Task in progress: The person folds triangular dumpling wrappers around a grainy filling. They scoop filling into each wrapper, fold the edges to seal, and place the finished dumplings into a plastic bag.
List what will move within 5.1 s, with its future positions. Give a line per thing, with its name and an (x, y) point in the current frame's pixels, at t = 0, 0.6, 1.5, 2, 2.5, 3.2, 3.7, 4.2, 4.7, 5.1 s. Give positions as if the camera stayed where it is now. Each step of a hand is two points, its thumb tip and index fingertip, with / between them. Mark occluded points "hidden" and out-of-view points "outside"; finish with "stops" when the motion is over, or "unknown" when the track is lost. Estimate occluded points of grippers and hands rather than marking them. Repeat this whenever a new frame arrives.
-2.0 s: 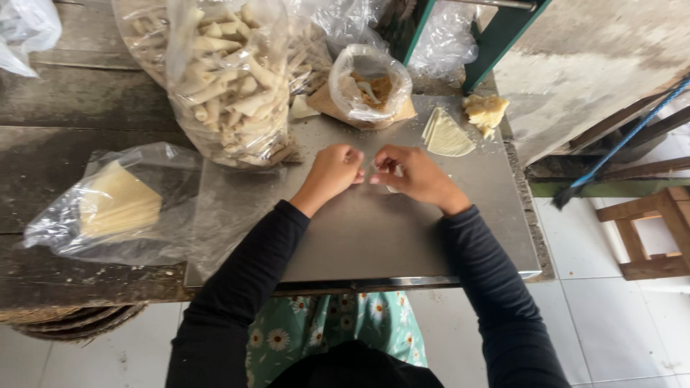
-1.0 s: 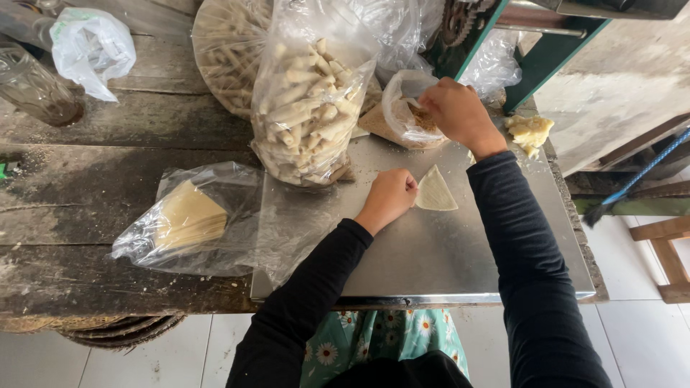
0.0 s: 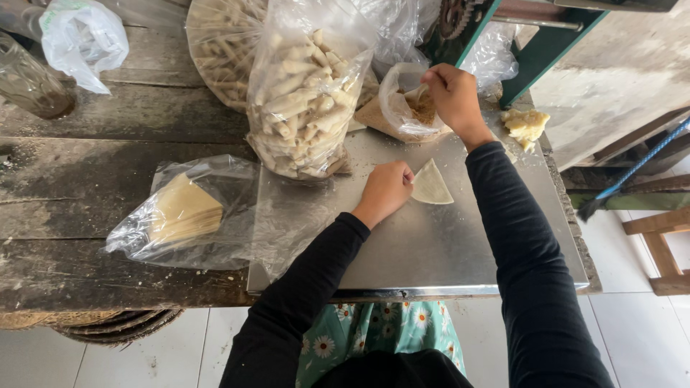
small cream plastic spoon: (416, 93) (446, 99) (443, 198) (452, 199) (449, 200) (417, 112) stops
left hand: (410, 183)/(409, 181) (409, 189)/(408, 183) (409, 187)/(407, 176) (410, 187)/(408, 177) (415, 185)/(410, 176) (415, 185)/(414, 180) (422, 190)/(419, 188) (424, 200)/(419, 193) (427, 196)/(416, 190) (425, 181)/(420, 182)
right hand: (430, 75)/(426, 80) (484, 89)/(472, 94) (464, 205)/(459, 198) (476, 219)/(471, 211) (473, 210)/(470, 203) (450, 143)/(452, 131) (449, 197)/(454, 194) (437, 198)/(436, 186) (434, 193)/(430, 186) (429, 188)/(432, 185)

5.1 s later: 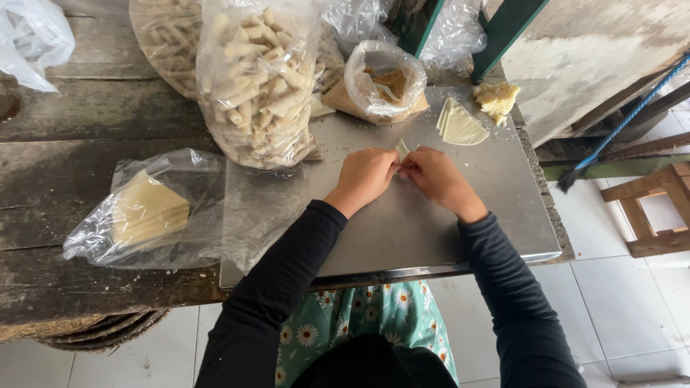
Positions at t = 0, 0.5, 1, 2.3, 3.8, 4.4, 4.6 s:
triangular dumpling wrapper: (401, 158) (401, 171) (399, 165) (401, 167) (399, 142) hidden hidden
triangular dumpling wrapper: hidden hidden hidden hidden (454, 118) (456, 120) (417, 128)
left hand: (397, 165)/(393, 167) (397, 166)/(392, 161) (397, 164)/(392, 164) (395, 164)/(391, 162) (398, 138)/(395, 137) (270, 21)/outside (375, 116)/(378, 99)
right hand: (402, 173)/(406, 169) (400, 173)/(414, 166) (402, 166)/(406, 164) (408, 164)/(412, 161) (444, 137)/(449, 133) (460, 110)/(462, 105) (408, 138)/(407, 132)

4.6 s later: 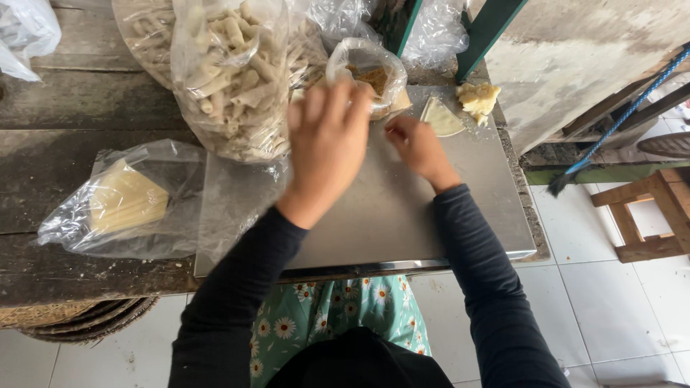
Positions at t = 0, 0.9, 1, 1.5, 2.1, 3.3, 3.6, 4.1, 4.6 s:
small cream plastic spoon: (366, 86) (364, 66) (362, 67) (382, 73) (402, 126) (405, 149) (381, 79) (366, 80) (366, 80)
triangular dumpling wrapper: (400, 125) (383, 149) (382, 148) (379, 149) (378, 155) stops
left hand: (353, 109)/(355, 92) (369, 152)/(360, 150) (369, 150)/(361, 148) (361, 150)/(358, 141) (358, 155)/(357, 145) (361, 155)/(358, 145) (364, 154)/(362, 147) (367, 152)/(363, 152) (369, 155)/(365, 154)
right hand: (391, 135)/(391, 129) (376, 69)/(373, 62) (371, 64)/(370, 59) (402, 56)/(396, 60) (432, 115)/(422, 116) (422, 160)/(419, 156) (395, 100)/(393, 77) (397, 155)/(403, 151) (383, 157)/(386, 150)

